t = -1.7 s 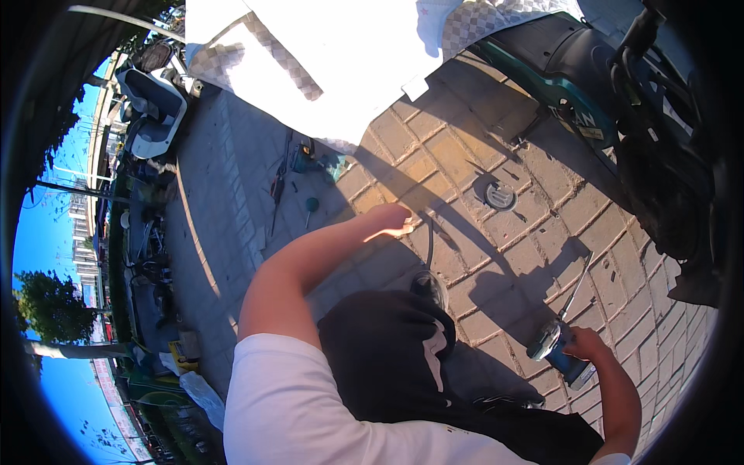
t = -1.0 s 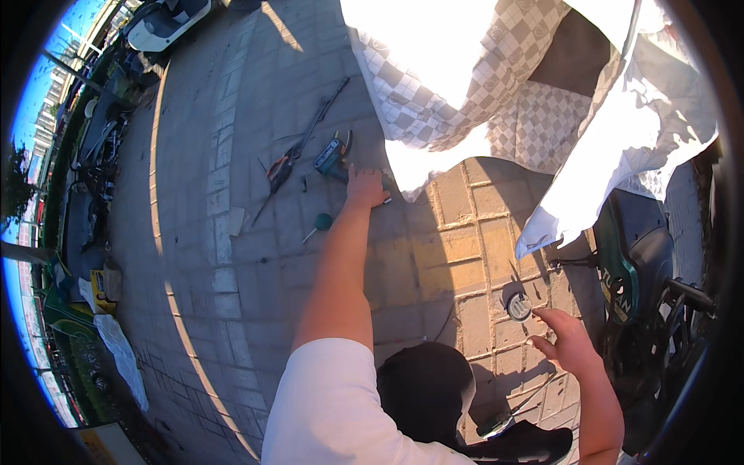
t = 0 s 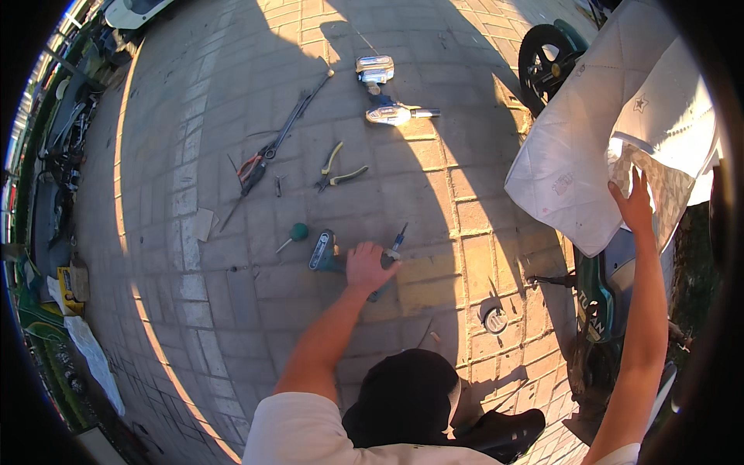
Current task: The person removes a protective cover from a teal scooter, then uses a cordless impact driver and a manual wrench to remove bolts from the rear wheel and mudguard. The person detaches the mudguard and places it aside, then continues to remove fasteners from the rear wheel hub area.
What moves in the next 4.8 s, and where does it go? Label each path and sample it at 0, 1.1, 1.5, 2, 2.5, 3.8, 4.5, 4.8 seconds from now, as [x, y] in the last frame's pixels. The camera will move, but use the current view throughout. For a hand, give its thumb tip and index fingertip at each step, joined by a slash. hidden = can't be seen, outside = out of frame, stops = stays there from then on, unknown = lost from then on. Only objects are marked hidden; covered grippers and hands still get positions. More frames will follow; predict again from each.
blue cordless impact wrench: [380, 95] [381, 100] [384, 133] [508, 357] [522, 440] [529, 401] [525, 397] [524, 395]
small teal cordless drill: [344, 263] [340, 241] stops
white quilted scooter cover: [616, 145] [599, 160] [602, 156] [631, 168] stops
thick deep steel socket: [425, 113] [428, 120] [437, 155] [543, 308] [563, 416] [569, 387] stops
left hand: [399, 265]/[383, 254] [402, 129]/[399, 118] [407, 175]/[408, 153] [515, 334]/[506, 317] [553, 412]/[538, 410] [546, 390]/[538, 379] stops
right hand: [618, 185]/[634, 166] [589, 218]/[605, 204] [586, 214]/[604, 192] [490, 380]/[513, 337] [495, 437]/[512, 422] [515, 400]/[529, 394] stops

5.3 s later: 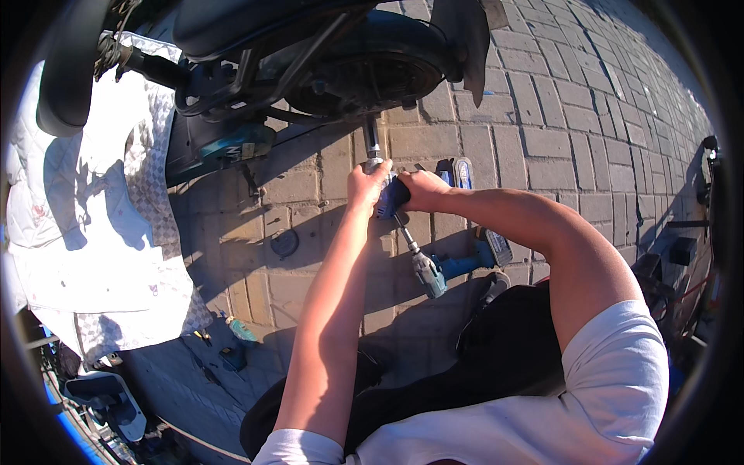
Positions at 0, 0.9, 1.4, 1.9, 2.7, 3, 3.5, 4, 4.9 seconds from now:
teal cordless impact wrench: [448, 269] [448, 269] [448, 269] [436, 272] [551, 275] [605, 312] [664, 263] [648, 25] outside
blue cordless impact wrench: [401, 192] [398, 212] [369, 285] [485, 208] stops
long thin socket extension: [403, 232] [403, 232] [403, 232] [395, 218] [438, 204] [438, 204] hidden hidden hidden
thick deep steel socket: [371, 133] [369, 158] [326, 243] [319, 262] stops
left hand: [390, 161]/[379, 171] [387, 184]/[380, 188] [334, 267]/[337, 272] [296, 251]/[294, 249] outside outside outside outside [488, 63]/[491, 74]
right hand: [403, 209]/[404, 183] [404, 231]/[402, 200] [410, 175]/[414, 169] [464, 283]/[453, 261] [558, 302]/[544, 256] [602, 339]/[600, 308] [666, 306]/[653, 272] [669, 59]/[652, 53] outside

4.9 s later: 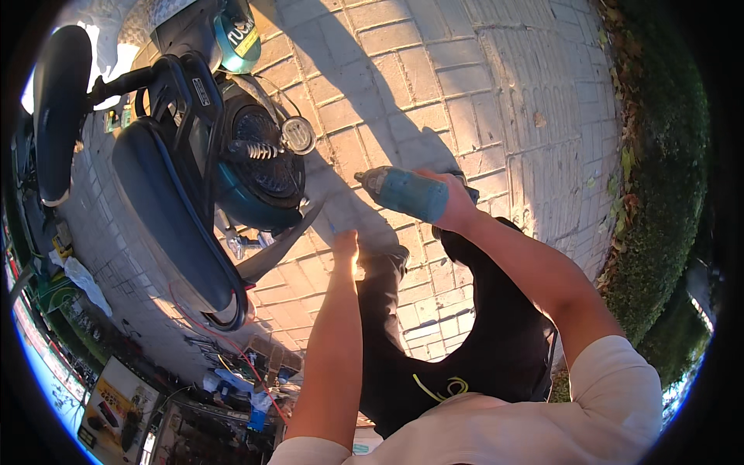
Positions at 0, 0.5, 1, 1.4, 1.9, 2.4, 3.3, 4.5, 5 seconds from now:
teal cordless impact wrench: [413, 195] [377, 184] [335, 259] [312, 288] [289, 295] [267, 352] [284, 360] stops
blue cordless impact wrench: [244, 242] [244, 242] [244, 242] [244, 242] [244, 242] [244, 242] [251, 240] [395, 137] [392, 167]
long thin socket extension: hidden hidden [293, 281] [282, 300] [277, 328] [296, 373] [310, 380] [337, 248] [343, 194]
thick deep steel socket: [167, 175] [167, 175] [167, 175] [167, 175] [167, 175] [167, 175] [225, 212] [344, 135] [360, 181]
left hand: [352, 231]/[349, 231] [316, 193]/[311, 196] [317, 276]/[321, 277] [298, 293]/[304, 285] [283, 310]/[282, 303] [285, 368]/[280, 361] [307, 374]/[303, 366] [336, 260]/[336, 266] [342, 179]/[350, 171]
right hand: [406, 207]/[406, 184] [396, 195]/[385, 176] [353, 251]/[336, 244] [323, 273]/[308, 275] [328, 250]/[311, 240] [321, 234]/[307, 225] [274, 237]/[269, 222] [385, 143]/[382, 134] [397, 176]/[387, 165]

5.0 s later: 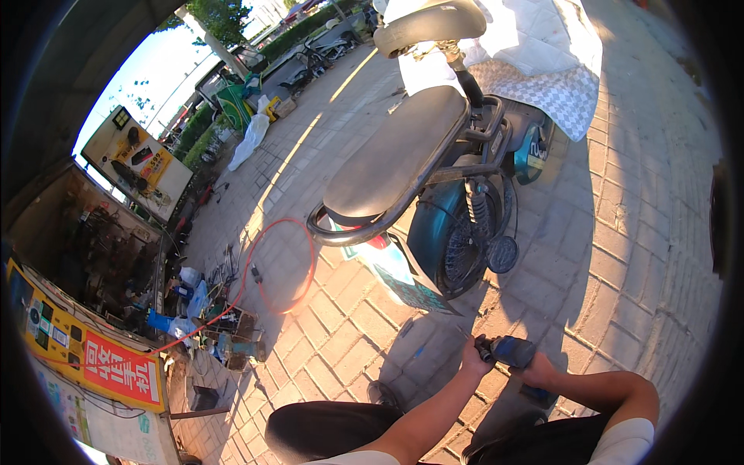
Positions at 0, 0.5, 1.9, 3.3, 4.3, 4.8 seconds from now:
blue cordless impact wrench: [518, 359] [515, 372] [535, 365] [584, 314] [573, 328] [588, 294]
long thin socket extension: [467, 336] [423, 335] [472, 341] [522, 266] [520, 268] [523, 254]
thick deep steel socket: [484, 346] [442, 344] [492, 364] [478, 359] stops
left hand: [471, 334]/[483, 336] [421, 332]/[432, 335] [474, 336]/[491, 349] [364, 152]/[362, 143] [360, 152]/[359, 141] [460, 379]/[471, 363]
right hand: [511, 371]/[513, 357] [511, 384]/[513, 370] [531, 380]/[532, 366] [573, 319]/[572, 316] [560, 332]/[557, 325] [580, 303]/[575, 300]

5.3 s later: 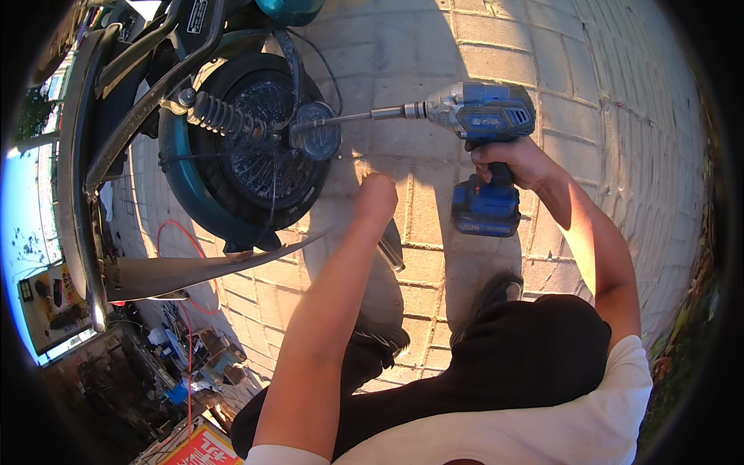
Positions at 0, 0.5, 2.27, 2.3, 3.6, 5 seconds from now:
blue cordless impact wrench: [494, 139] [491, 146] [546, 213] [547, 213] [520, 217] [492, 173]
long thin socket extension: [360, 116] [368, 118] [477, 138] [476, 137] [405, 157] [355, 146]
round black axle cover: [316, 130] [318, 129] [414, 89] stops
left hand: [386, 186]/[383, 182] [320, 150]/[329, 147] [346, 160]/[344, 156] [346, 159]/[343, 156] [386, 153]/[399, 152] [289, 153]/[300, 146]
right hand: [475, 156]/[466, 146] [477, 162]/[465, 152] [532, 219]/[532, 211] [531, 219]/[531, 212] [507, 231]/[497, 216] [475, 197]/[462, 177]

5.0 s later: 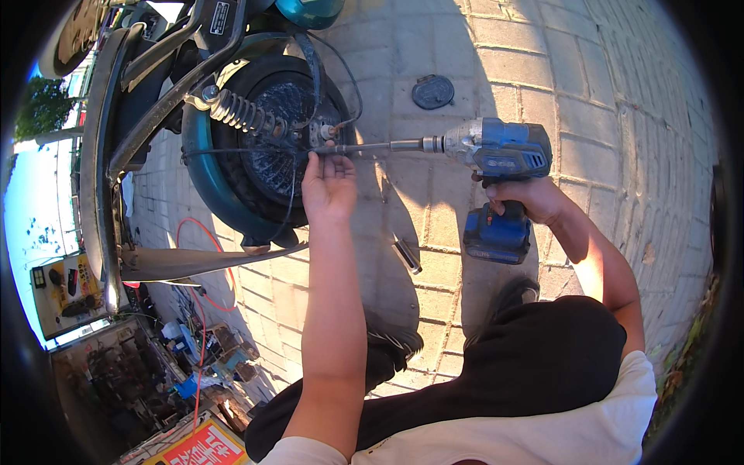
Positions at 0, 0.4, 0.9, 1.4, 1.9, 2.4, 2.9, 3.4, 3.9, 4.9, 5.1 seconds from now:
blue cordless impact wrench: [508, 174] [545, 194] [555, 140] [564, 116] stops
long thin socket extension: [374, 146] [432, 115] [509, 67] [506, 51] stops
round black axle cover: [432, 92] [432, 92] [432, 92] [432, 92] [429, 82] [426, 45] [426, 44] [426, 44] [426, 44] hidden hidden
left hand: [310, 152]/[320, 146] [336, 144]/[348, 143] [420, 169]/[417, 173] [322, 325]/[318, 316] [300, 359]/[297, 353] [315, 379]/[312, 374] [297, 359]/[296, 353] [308, 375]/[306, 370] [303, 364]/[301, 359] [305, 355]/[304, 354] [261, 331]/[263, 326]
right hand: [491, 198]/[479, 178] [535, 199]/[521, 183] [556, 124]/[547, 125] [518, 129]/[520, 114] [442, 98]/[434, 79] [441, 52]/[440, 40] [456, 107]/[459, 103] [431, 47]/[438, 41] [447, 84]/[449, 81] [342, 4]/outside unknown

